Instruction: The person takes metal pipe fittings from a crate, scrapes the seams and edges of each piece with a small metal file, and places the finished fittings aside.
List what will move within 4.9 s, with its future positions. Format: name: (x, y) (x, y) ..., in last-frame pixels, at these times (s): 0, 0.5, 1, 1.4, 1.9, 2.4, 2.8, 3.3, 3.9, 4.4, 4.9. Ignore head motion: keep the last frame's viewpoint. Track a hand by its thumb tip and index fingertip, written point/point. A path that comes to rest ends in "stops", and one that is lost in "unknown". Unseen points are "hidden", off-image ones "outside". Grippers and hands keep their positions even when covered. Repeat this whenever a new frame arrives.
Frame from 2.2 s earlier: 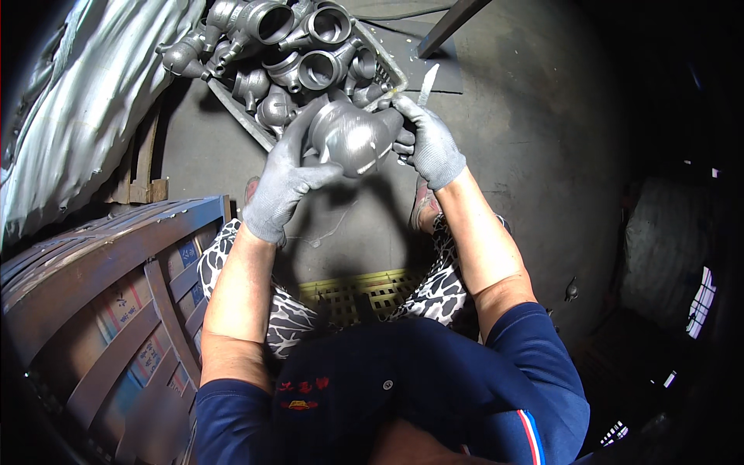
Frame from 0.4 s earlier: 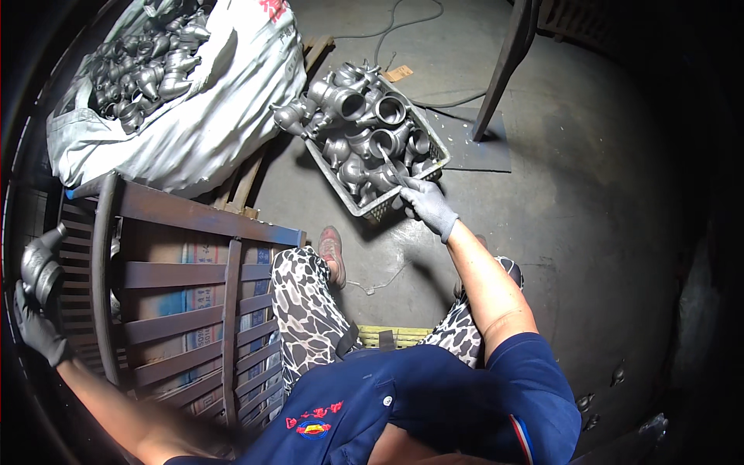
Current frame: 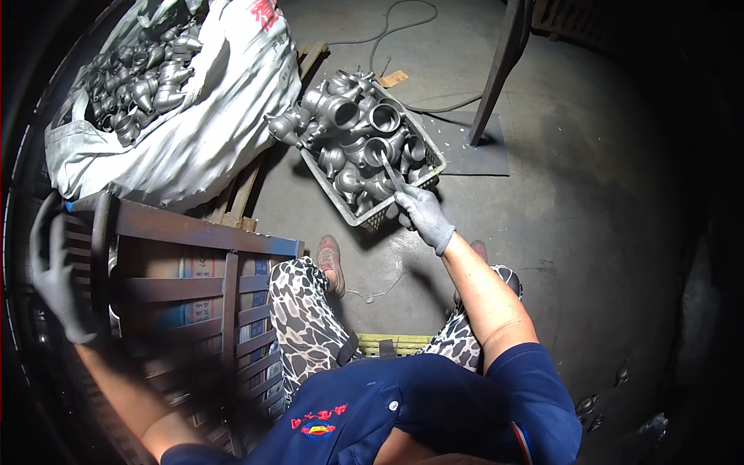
small flat metal file: (392, 173) (396, 173) (425, 151) (430, 154) (420, 160) (391, 194) (384, 206) (392, 204) (379, 194) (378, 192) (379, 199)
gray cast metal pipe fitting: (338, 113) (340, 114) (350, 156) (379, 193) (383, 183) (373, 205) (374, 218) (373, 220) (372, 184) stops
left hand: (67, 220)/(63, 199) (344, 121)/(317, 100) (334, 158)/(337, 136) (364, 187)/(361, 166) (380, 190)/(383, 180) (351, 205)/(361, 193) (353, 216)/(363, 205) (352, 216)/(364, 207) (353, 194)/(365, 175) (364, 202)/(366, 175) (365, 204)/(366, 179)
right hand: (398, 195)/(389, 186) (402, 196)/(393, 185) (410, 171)/(411, 159) (403, 181)/(404, 174) (396, 185)/(397, 178) (406, 207)/(398, 189) (409, 215)/(395, 198) (413, 210)/(398, 197) (394, 212)/(388, 193) (393, 211)/(386, 191) (402, 217)/(388, 199)

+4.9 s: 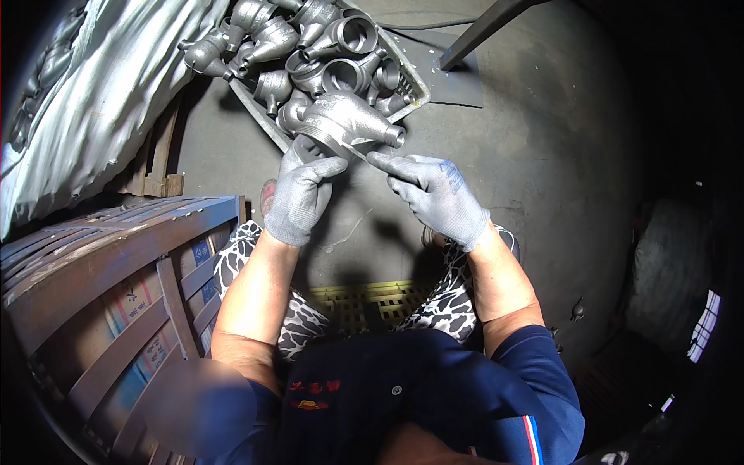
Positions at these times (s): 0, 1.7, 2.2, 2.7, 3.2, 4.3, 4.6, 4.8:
small flat metal file: (362, 156) (410, 125) (423, 108) (399, 113) (416, 110) (452, 108) (443, 98) (435, 97)
gray cast metal pipe fitting: (341, 123) (353, 152) (363, 161) (377, 175) (367, 179) (378, 140) (368, 132) (362, 134)
left hand: (340, 163)/(337, 122) (343, 142)/(346, 140) (355, 165)/(352, 156) (356, 175)/(360, 161) (355, 162)/(348, 170) (356, 164)/(346, 142) (309, 128)/(319, 119) (301, 125)/(313, 116)
right hand: (395, 181)/(375, 156) (406, 152)/(392, 133) (414, 132)/(402, 118) (398, 135)/(387, 134) (400, 133)/(384, 134) (427, 118)/(412, 120) (418, 120)/(408, 114) (413, 123)/(404, 117)

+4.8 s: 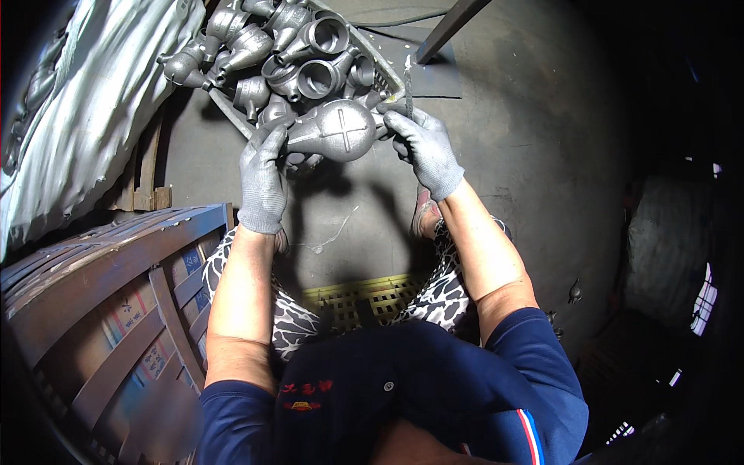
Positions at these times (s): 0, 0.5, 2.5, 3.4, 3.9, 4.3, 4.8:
small flat metal file: (408, 88) (406, 90) (376, 105) (369, 122) (374, 115) (369, 85) (408, 79)
gray cast metal pipe fitting: (224, 24) (224, 24) (224, 24) (228, 33) (205, 50) (278, 109) (314, 113)
right hand: (389, 115)/(380, 110) (388, 119)/(378, 110) (358, 136)/(344, 128) (375, 148)/(357, 140) (373, 144)/(356, 137) (359, 117)/(345, 106) (376, 108)/(371, 96)

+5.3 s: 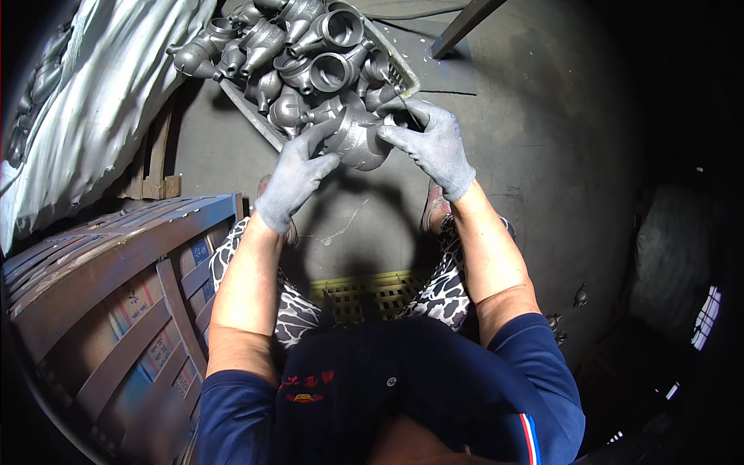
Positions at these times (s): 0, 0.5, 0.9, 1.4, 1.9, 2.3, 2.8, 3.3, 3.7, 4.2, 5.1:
small flat metal file: (410, 114) (373, 127) (338, 135) (336, 141) (341, 140) (345, 143) (347, 145) (391, 95) (392, 97) (420, 89) (442, 83)
gray cast metal pipe fitting: (358, 138) (330, 118) (315, 108) (313, 111) (317, 111) (315, 111) (318, 111) (335, 130) (351, 144) (360, 143) (357, 118)
left hand: (335, 158)/(341, 125) (320, 146)/(330, 118) (310, 143)/(318, 114) (311, 144)/(317, 117) (317, 145)/(321, 117) (313, 142)/(319, 117) (311, 141)/(320, 122) (327, 137)/(327, 125) (343, 149)/(346, 143) (348, 150)/(337, 111) (294, 130)/(308, 116)
right hand: (380, 132)/(383, 108) (390, 145)/(378, 114) (370, 166)/(355, 135) (375, 166)/(353, 143) (377, 162)/(356, 137) (371, 163)/(354, 139) (380, 162)/(361, 136) (385, 129)/(383, 111) (369, 139)/(372, 99) (387, 122)/(384, 103) (419, 98)/(399, 91)

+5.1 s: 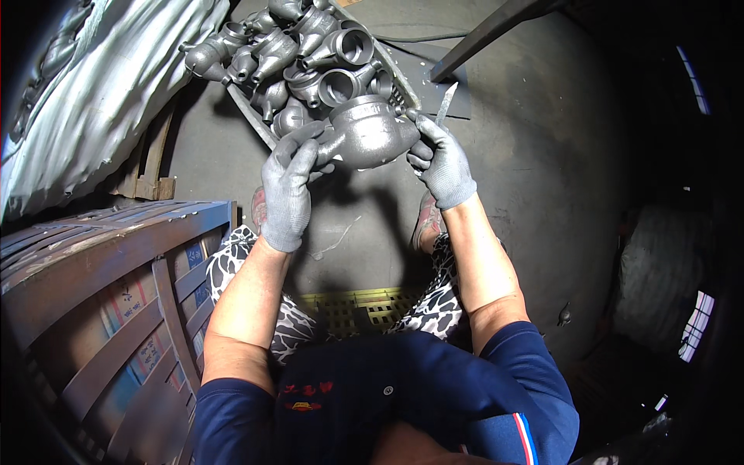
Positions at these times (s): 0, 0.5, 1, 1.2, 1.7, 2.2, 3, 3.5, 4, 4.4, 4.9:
small flat metal file: (445, 106) (420, 105) (404, 127) (375, 159) (351, 153) (346, 159) (355, 160) (353, 156) (350, 162) (351, 154) (355, 162)
gray cast metal pipe fitting: (366, 133) (365, 170) (341, 138) (327, 133) (325, 133) stops
left hand: (307, 138)/(319, 127) (342, 191)/(353, 152) (333, 168)/(338, 131) (321, 159)/(332, 123) (330, 162)/(331, 127) stops
right hand: (423, 118)/(404, 111) (407, 126)/(387, 121) (417, 147)/(403, 121) (392, 175)/(377, 146) (377, 181)/(362, 149) (382, 189)/(362, 164) (387, 186)/(368, 158) (381, 183)/(363, 154) (379, 188)/(357, 162) (380, 181)/(362, 151) (388, 189)/(363, 163)

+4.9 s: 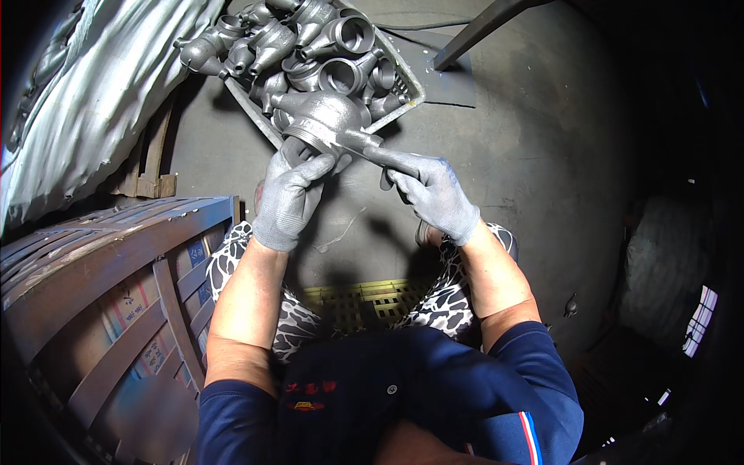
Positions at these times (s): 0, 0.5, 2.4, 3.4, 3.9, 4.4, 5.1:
small flat metal file: (359, 153) (398, 118) (443, 96) (443, 97) (443, 100) (439, 103) (418, 112)
gray cast metal pipe fitting: (322, 123) (328, 128) (368, 147) (371, 146) (368, 137) (356, 137) (339, 169)
left hand: (329, 156)/(333, 121) (316, 140)/(325, 120) (342, 147)/(340, 112) (350, 158)/(347, 118) (301, 129)/(319, 117) (303, 124)/(312, 116) (264, 176)/(260, 155)
right hand: (395, 182)/(368, 154) (406, 155)/(391, 133) (425, 115)/(406, 115) (424, 114)/(407, 115) (422, 115)/(410, 123) (418, 123)/(402, 126) (409, 129)/(387, 147)

